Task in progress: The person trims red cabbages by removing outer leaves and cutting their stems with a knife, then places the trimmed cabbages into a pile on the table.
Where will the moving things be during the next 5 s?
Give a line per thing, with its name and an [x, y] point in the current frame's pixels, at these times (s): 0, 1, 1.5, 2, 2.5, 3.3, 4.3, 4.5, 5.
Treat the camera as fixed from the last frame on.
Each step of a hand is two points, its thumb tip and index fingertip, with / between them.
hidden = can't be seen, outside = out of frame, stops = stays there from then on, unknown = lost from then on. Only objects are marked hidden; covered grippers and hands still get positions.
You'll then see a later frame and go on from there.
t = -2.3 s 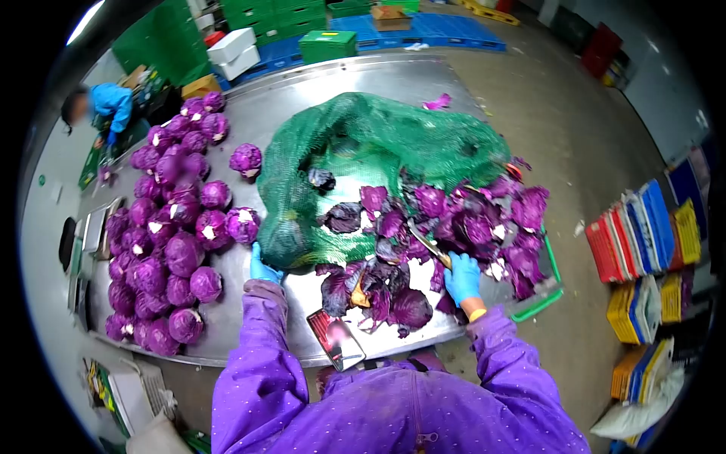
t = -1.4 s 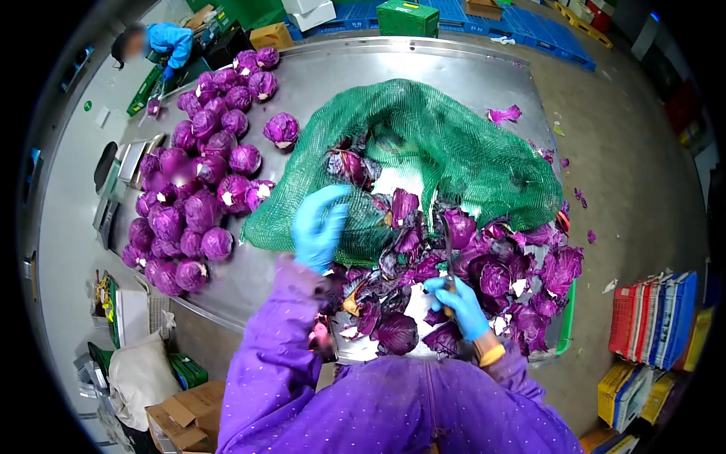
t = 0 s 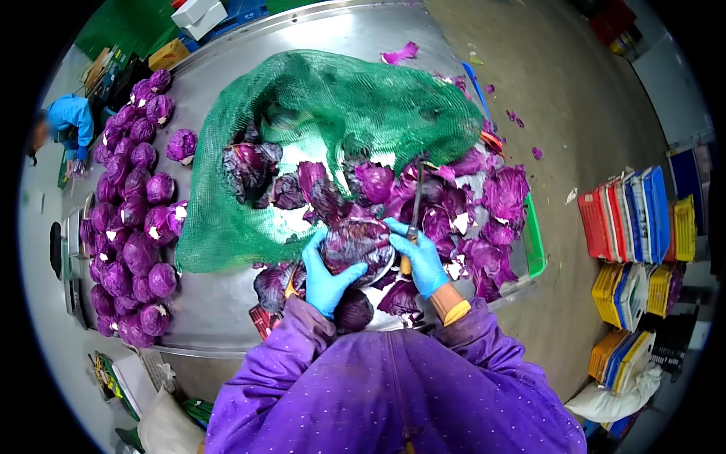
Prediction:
knife with wooden handle: [414, 218] [401, 258] [398, 245] [410, 229] [384, 239] [433, 242] [393, 231] [396, 226] [425, 232]
large red cabbage: [356, 251] [375, 233] [377, 238] [324, 247] [356, 257] [356, 258] [365, 250] [370, 246] [350, 258]
left hand: [359, 265]/[321, 232] [386, 257]/[342, 217] [385, 259]/[344, 217] [328, 249]/[297, 230] [363, 268]/[339, 248] [351, 269]/[327, 242] [375, 255]/[340, 229] [383, 253]/[343, 226] [352, 263]/[320, 234]
right hand: [392, 238]/[391, 222] [398, 268]/[407, 263] [400, 263]/[402, 252] [405, 250]/[400, 241] [385, 262]/[395, 242] [428, 247]/[426, 253] [392, 252]/[400, 224] [400, 235]/[404, 217] [423, 245]/[425, 233]

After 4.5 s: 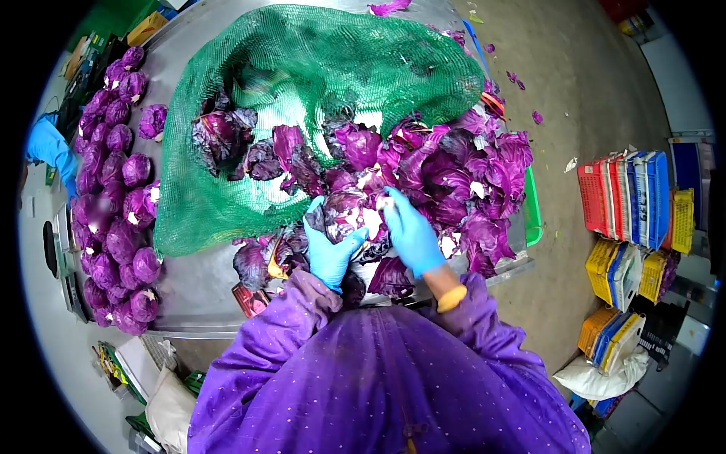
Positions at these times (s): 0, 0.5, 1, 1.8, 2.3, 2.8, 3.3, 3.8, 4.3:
knife with wooden handle: [382, 199] [416, 203] [360, 207] [419, 198] [362, 189] [407, 214] [357, 206] [374, 164] [364, 228]
large red cabbage: [352, 224] [331, 236] [338, 233] [351, 230] [354, 228] [337, 230] [346, 233] [343, 238] [350, 236]
left hand: [367, 230]/[322, 199] [333, 241]/[298, 208] [364, 242]/[308, 207] [365, 256]/[322, 207] [375, 249]/[325, 202] [361, 243]/[305, 210] [373, 260]/[313, 209] [368, 272]/[310, 216] [377, 258]/[313, 212]
right hand: [386, 210]/[392, 187] [414, 218]/[416, 203] [363, 226]/[365, 192] [424, 211]/[432, 191] [372, 200]/[373, 185] [406, 224]/[411, 221] [366, 226]/[363, 193] [379, 177]/[381, 172] [377, 245]/[379, 210]

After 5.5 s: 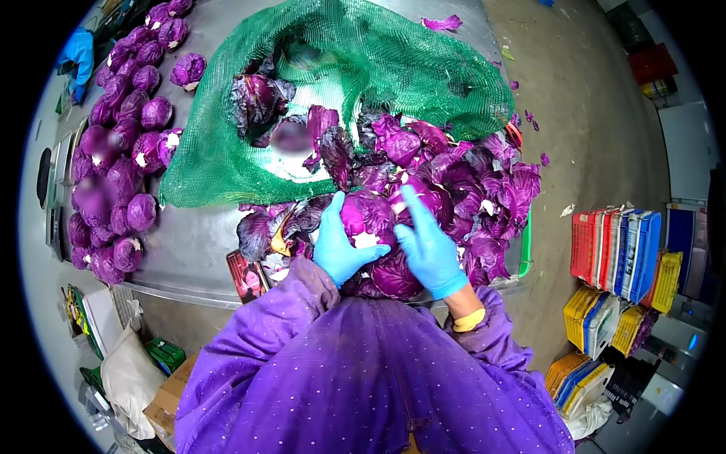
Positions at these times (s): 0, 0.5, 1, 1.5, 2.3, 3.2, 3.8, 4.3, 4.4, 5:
knife with wooden handle: [399, 207] [368, 206] [389, 200] [408, 167] [380, 212] [428, 202] [382, 218] [401, 185] [436, 180] [375, 204]
large red cabbage: [368, 222] [368, 214] [371, 217] [368, 227] [347, 233] [319, 229] [343, 219] [354, 227] [352, 228] [354, 211]
left hand: [386, 251]/[336, 196] [387, 235]/[341, 183] [387, 242]/[343, 185] [375, 261]/[343, 193] [354, 253]/[330, 201] [277, 220]/[305, 202] [308, 210]/[336, 193] [318, 211]/[355, 213] [310, 219]/[355, 217] [347, 221]/[311, 196]
right hand: [398, 230]/[410, 190] [381, 218]/[383, 185] [383, 220]/[385, 189] [401, 185]/[401, 176] [373, 230]/[381, 200] [417, 215]/[417, 197] [356, 233]/[377, 181] [388, 203]/[387, 202] [417, 184]/[419, 178] [376, 220]/[386, 190]

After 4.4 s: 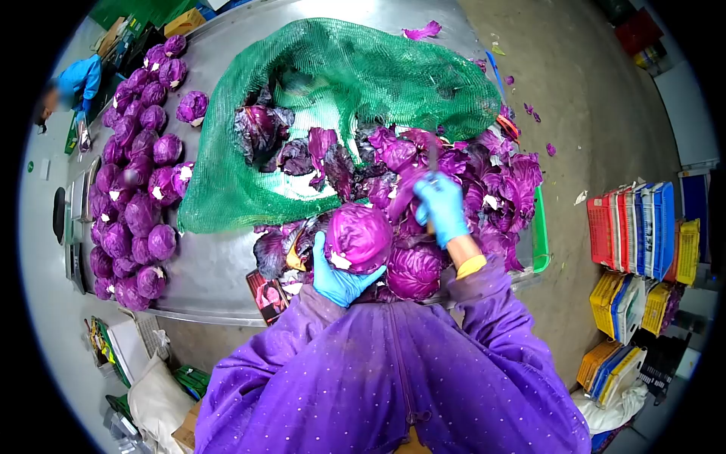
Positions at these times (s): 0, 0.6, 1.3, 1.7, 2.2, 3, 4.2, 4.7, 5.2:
knife with wooden handle: [432, 182] [377, 212] [366, 198] [395, 155] [435, 167] [375, 182] [444, 184] [355, 185] [367, 209]
large red cabbage: [358, 237] [359, 221] [362, 212] [365, 224] [355, 238] [355, 247] [326, 216] [332, 229] [323, 212]
left hand: [317, 232]/[361, 227] [352, 230]/[318, 212] [381, 225]/[336, 190] [381, 247]/[340, 207] [362, 246]/[324, 219] [356, 257]/[330, 221] [282, 221]/[302, 202] [284, 229]/[312, 203] [275, 217]/[304, 193]
right hand: [414, 188]/[416, 182] [379, 226]/[386, 198] [380, 211]/[382, 190] [402, 165]/[406, 171] [435, 182]/[447, 166] [368, 196]/[377, 195] [417, 196]/[420, 201] [364, 215]/[346, 187] [340, 239]/[357, 172]

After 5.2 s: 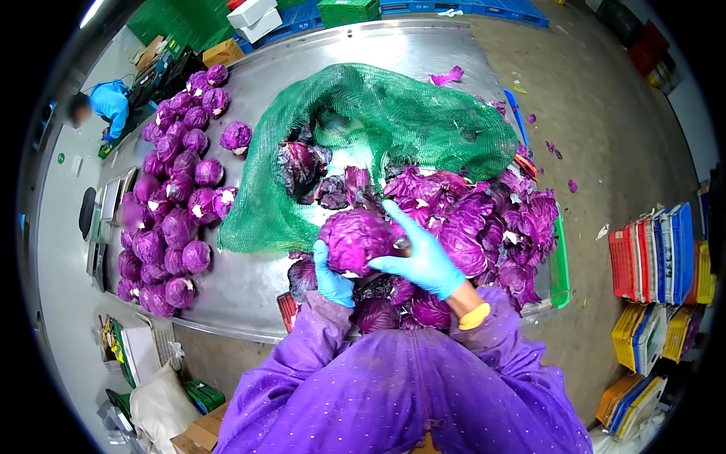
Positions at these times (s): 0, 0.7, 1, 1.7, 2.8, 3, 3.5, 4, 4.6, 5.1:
knife with wooden handle: [397, 238] [409, 240] [411, 224] [410, 224] [387, 251] [380, 255] [484, 238] [479, 191] [395, 220] [429, 278]
large red cabbage: [356, 242] [356, 238] [373, 255] [285, 264] [158, 168] stops
small red cabbage: [301, 166] [301, 166] [301, 166] [301, 166] [301, 166] [301, 166] [294, 166] [358, 192] [359, 229] [396, 265]
heap of loose cabbage leaves: [488, 233] [488, 233] [488, 233] [488, 233] [488, 233] [488, 233] [518, 237] hidden hidden hidden
left hand: [315, 241]/[341, 223] [306, 241]/[350, 222] [336, 252]/[371, 244] [236, 282]/[259, 242] [164, 165]/[172, 159] [268, 177]/[273, 168] [292, 170]/[269, 157] [363, 213]/[345, 175] [364, 238]/[339, 212] [406, 290]/[383, 244]
right hand: [373, 262]/[389, 206] [384, 266]/[398, 205] [394, 255]/[395, 223] [394, 246]/[389, 242] [371, 262]/[370, 261] [368, 267]/[367, 265] [477, 238]/[478, 228] [463, 192]/[462, 188] [385, 237]/[387, 232] [424, 285]/[431, 283]

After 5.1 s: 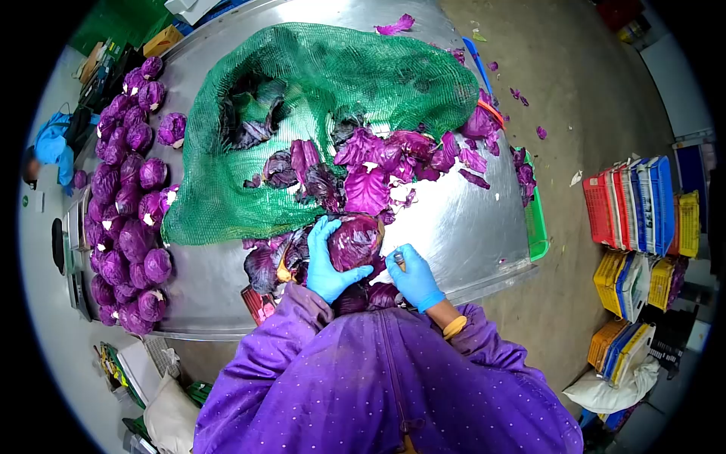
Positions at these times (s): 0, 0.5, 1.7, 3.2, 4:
knife with wooden handle: [392, 252] [382, 239] [392, 227] [385, 218] [384, 200]
small red cabbage: [354, 243] [351, 225] [356, 216] [351, 243] [347, 249]
left hand: [367, 270]/[334, 223] [363, 245]/[330, 206] [370, 242]/[339, 200] [351, 249]/[320, 227] [349, 254]/[317, 233]
right hand: [387, 260]/[395, 257] [380, 252]/[388, 244] [396, 249]/[393, 236] [384, 242]/[390, 227] [381, 216]/[386, 208]

